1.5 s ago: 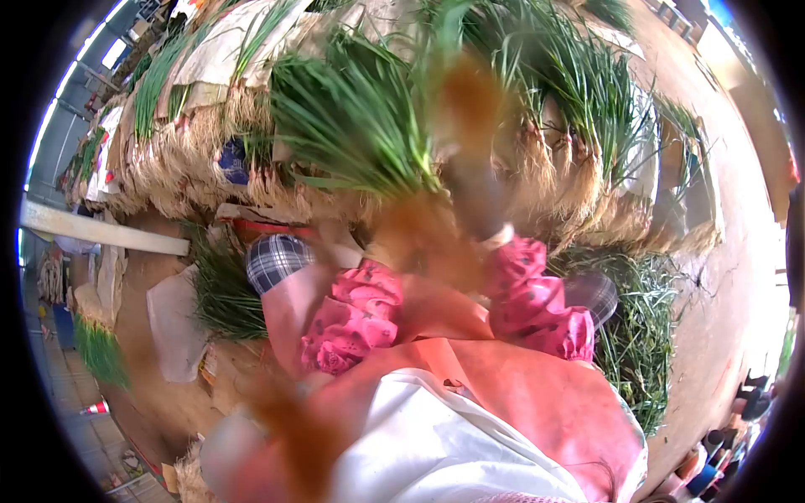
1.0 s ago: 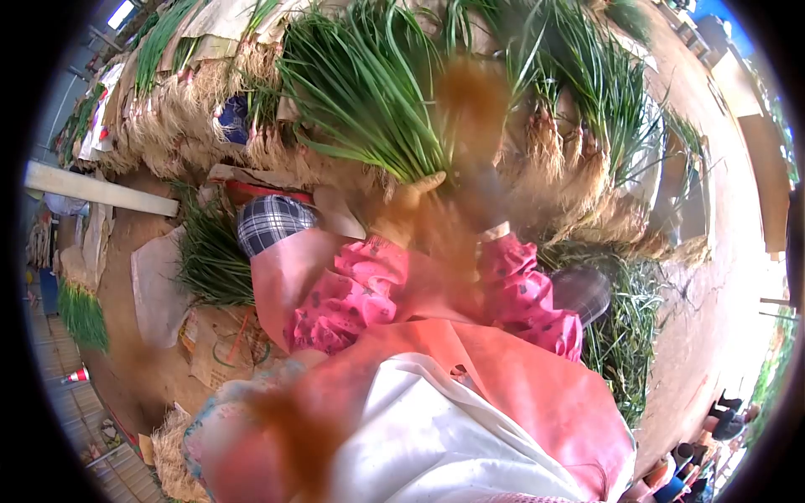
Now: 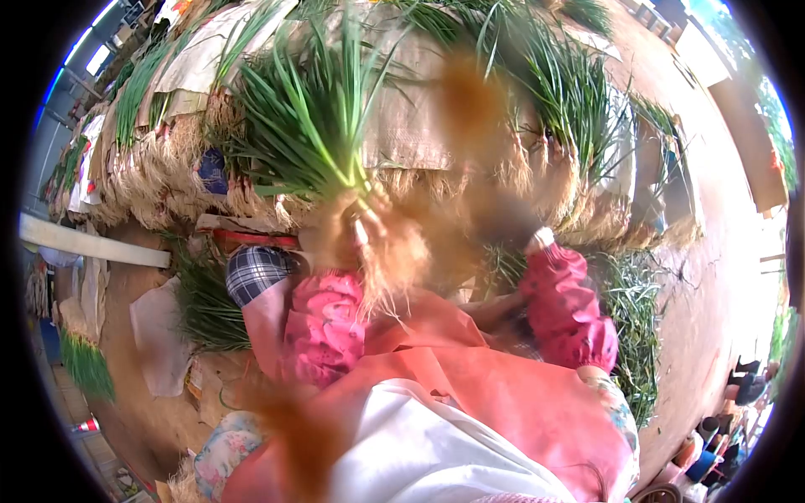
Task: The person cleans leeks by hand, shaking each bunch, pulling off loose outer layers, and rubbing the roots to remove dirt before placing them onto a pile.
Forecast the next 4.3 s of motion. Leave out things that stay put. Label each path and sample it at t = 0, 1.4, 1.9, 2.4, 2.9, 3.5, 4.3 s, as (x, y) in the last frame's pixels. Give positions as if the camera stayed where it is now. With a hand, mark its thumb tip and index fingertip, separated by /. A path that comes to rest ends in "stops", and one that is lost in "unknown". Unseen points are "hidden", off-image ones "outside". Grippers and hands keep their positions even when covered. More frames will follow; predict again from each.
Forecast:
bunch of green leeks: (333, 157) (365, 166) (375, 167) (374, 157) (372, 158) (363, 151) (382, 162)
left hand: (356, 191)/(374, 174) (391, 201)/(413, 194) (407, 207)/(428, 214) (406, 191)/(426, 186) (395, 192)/(413, 189) (379, 187)/(392, 179) (396, 200)/(420, 189)
right hand: (470, 216)/(481, 210) (438, 151)/(435, 157) (436, 140)/(436, 138) (522, 151)/(504, 150) (484, 205)/(493, 184) (509, 131)/(518, 130) (448, 154)/(433, 164)

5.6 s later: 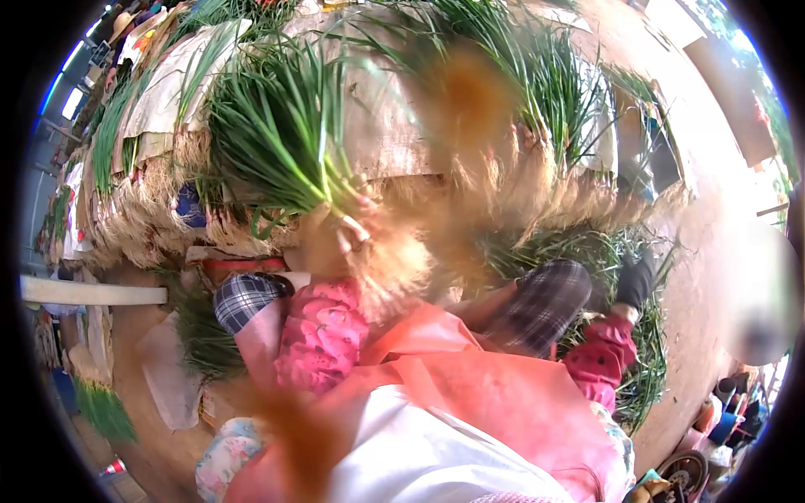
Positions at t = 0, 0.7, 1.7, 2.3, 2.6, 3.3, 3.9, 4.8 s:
bunch of green leeks: (308, 176) (249, 83) (327, 158) (362, 155) (360, 170) (340, 189) (361, 167) (351, 186)
left hand: (326, 204)/(359, 190) (249, 104)/(290, 88) (338, 180)/(366, 170) (431, 216)/(433, 222) (410, 257)/(421, 261) (360, 214)/(402, 213) (414, 195)/(421, 191) (390, 190)/(403, 193)
right hand: (634, 252)/(645, 247) (563, 74)/(571, 80) (452, 239)/(453, 231) (397, 209)/(412, 183) (384, 191)/(379, 173) (397, 201)/(392, 192) (419, 285)/(401, 269) (399, 302)/(391, 296)

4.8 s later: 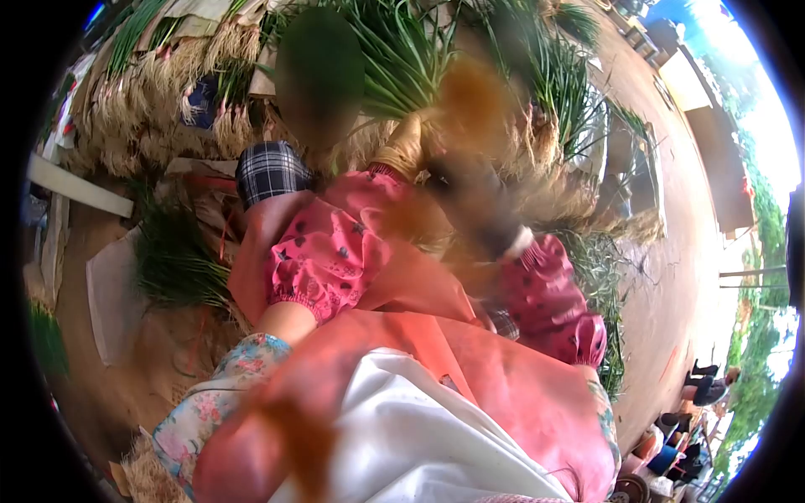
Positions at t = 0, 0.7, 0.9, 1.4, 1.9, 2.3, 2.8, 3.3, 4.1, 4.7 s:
bunch of green leeks: (405, 94) (397, 82) (393, 87) (403, 80) (417, 69) (421, 67) (435, 69) (419, 70) (400, 90) (414, 82)
left hand: (440, 106)/(447, 114) (413, 103)/(431, 103) (423, 118)/(432, 116) (443, 121)/(452, 119) (438, 107)/(456, 103) (445, 102)/(459, 110) (457, 114)/(464, 119) (421, 108)/(442, 104) (409, 130)/(419, 131) (423, 122)/(438, 130)
right hand: (440, 188)/(435, 179) (529, 118)/(530, 116) (514, 90)/(518, 91) (506, 86)/(512, 87) (464, 84)/(462, 84) (507, 96)/(514, 99) (506, 87)/(502, 92) (484, 119)/(490, 119) (449, 122)/(447, 117) (468, 105)/(463, 108)

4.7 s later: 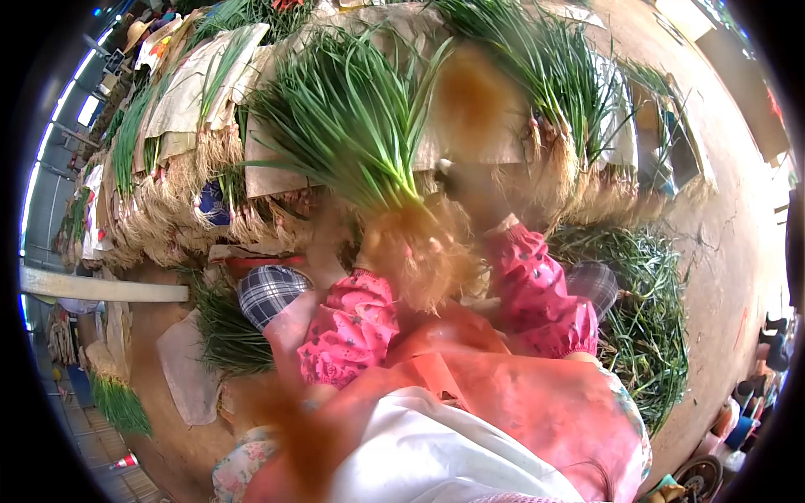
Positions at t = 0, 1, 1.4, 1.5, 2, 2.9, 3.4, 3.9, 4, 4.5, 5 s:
bunch of green leeks: (377, 163) (353, 170) (171, 293) (140, 330) (241, 359) hidden hidden hidden hidden hidden hidden
beige woven sack: (346, 151) (346, 151) (346, 151) (346, 151) (346, 151) (346, 151) (410, 100) (444, 79) (368, 71) (417, 14) (625, 13)
small bunch of green leeks: hidden hidden hidden hidden hidden (515, 41) (487, 57) (528, 52) (540, 54) (562, 44) (562, 44)
left hand: (397, 210)/(422, 205) (418, 190)/(439, 180) (207, 249)/(225, 243) (144, 300)/(152, 285) (268, 356)/(269, 348) (232, 284)/(235, 285) (399, 151)/(421, 175) (281, 58)/(295, 66) (189, 45)/(207, 52) (341, 29)/(347, 29) (443, 110)/(451, 89)
right hand: (446, 164)/(443, 168) (438, 216)/(440, 196) (249, 331)/(232, 262) (228, 319)/(213, 249) (467, 191)/(461, 180) (544, 128)/(563, 126) (499, 130)/(511, 125) (547, 102)/(558, 106) (546, 104)/(558, 109) (489, 51)/(445, 48) (590, 184)/(583, 176)

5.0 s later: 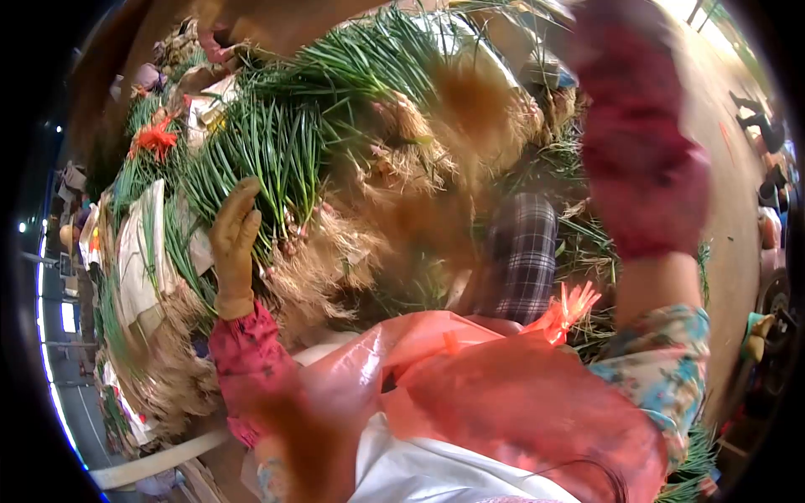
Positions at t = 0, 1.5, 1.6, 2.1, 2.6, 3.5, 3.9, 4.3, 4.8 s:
bunch of green leeks: hidden hidden hidden (262, 178) (312, 124) (212, 171) (242, 183) (239, 152) (239, 152)
left hand: (260, 211)/(258, 188) (375, 211)/(375, 204) (358, 233)/(361, 226) (294, 194)/(303, 189) (329, 141)/(323, 141) (233, 204)/(244, 204) (214, 170)/(201, 170) (384, 128)/(374, 107) (356, 163)/(332, 139)
right hand: (412, 168)/(406, 164) (421, 217)/(430, 197) (411, 200)/(423, 178) (339, 131)/(358, 117) (402, 113)/(412, 103) (248, 209)/(247, 193) (407, 123)/(411, 115) (440, 108)/(463, 103) (410, 74)/(416, 72)

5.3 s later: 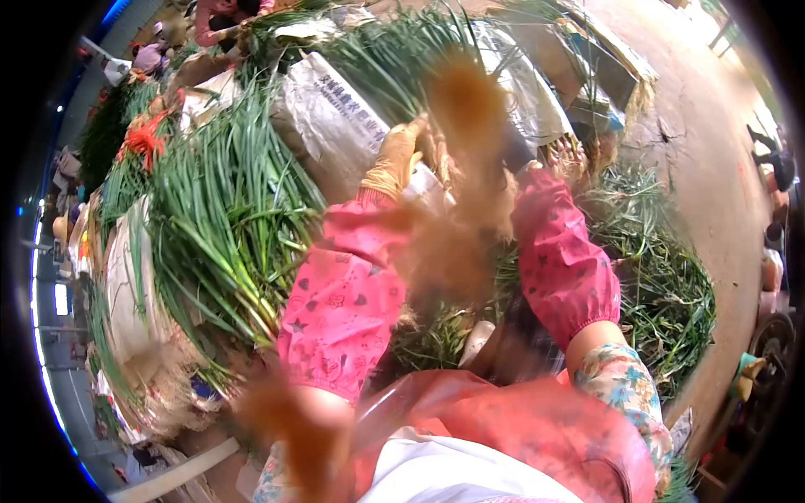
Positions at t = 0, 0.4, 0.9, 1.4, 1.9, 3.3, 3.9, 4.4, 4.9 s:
bunch of green leeks: (396, 88) (426, 85) (312, 96) (249, 243) (227, 280) hidden hidden hidden hidden
handful of green leeks: hidden hidden hidden hidden (244, 235) (262, 326) (272, 363) (259, 265) (242, 295)
left hand: (416, 117)/(423, 123) (422, 113)/(423, 126) (289, 142)/(300, 129) (255, 261)/(265, 262) (290, 263)/(279, 267) (298, 353)/(303, 344) (297, 403)/(302, 401) (301, 284)/(292, 281) (283, 308)/(287, 303)
right hand: (475, 123)/(474, 132) (442, 122)/(444, 141) (333, 127)/(346, 137) (360, 145)/(367, 159) (328, 289)/(326, 272) (286, 324)/(290, 334) (285, 361)/(289, 368) (318, 271)/(312, 269) (319, 248)/(321, 242)

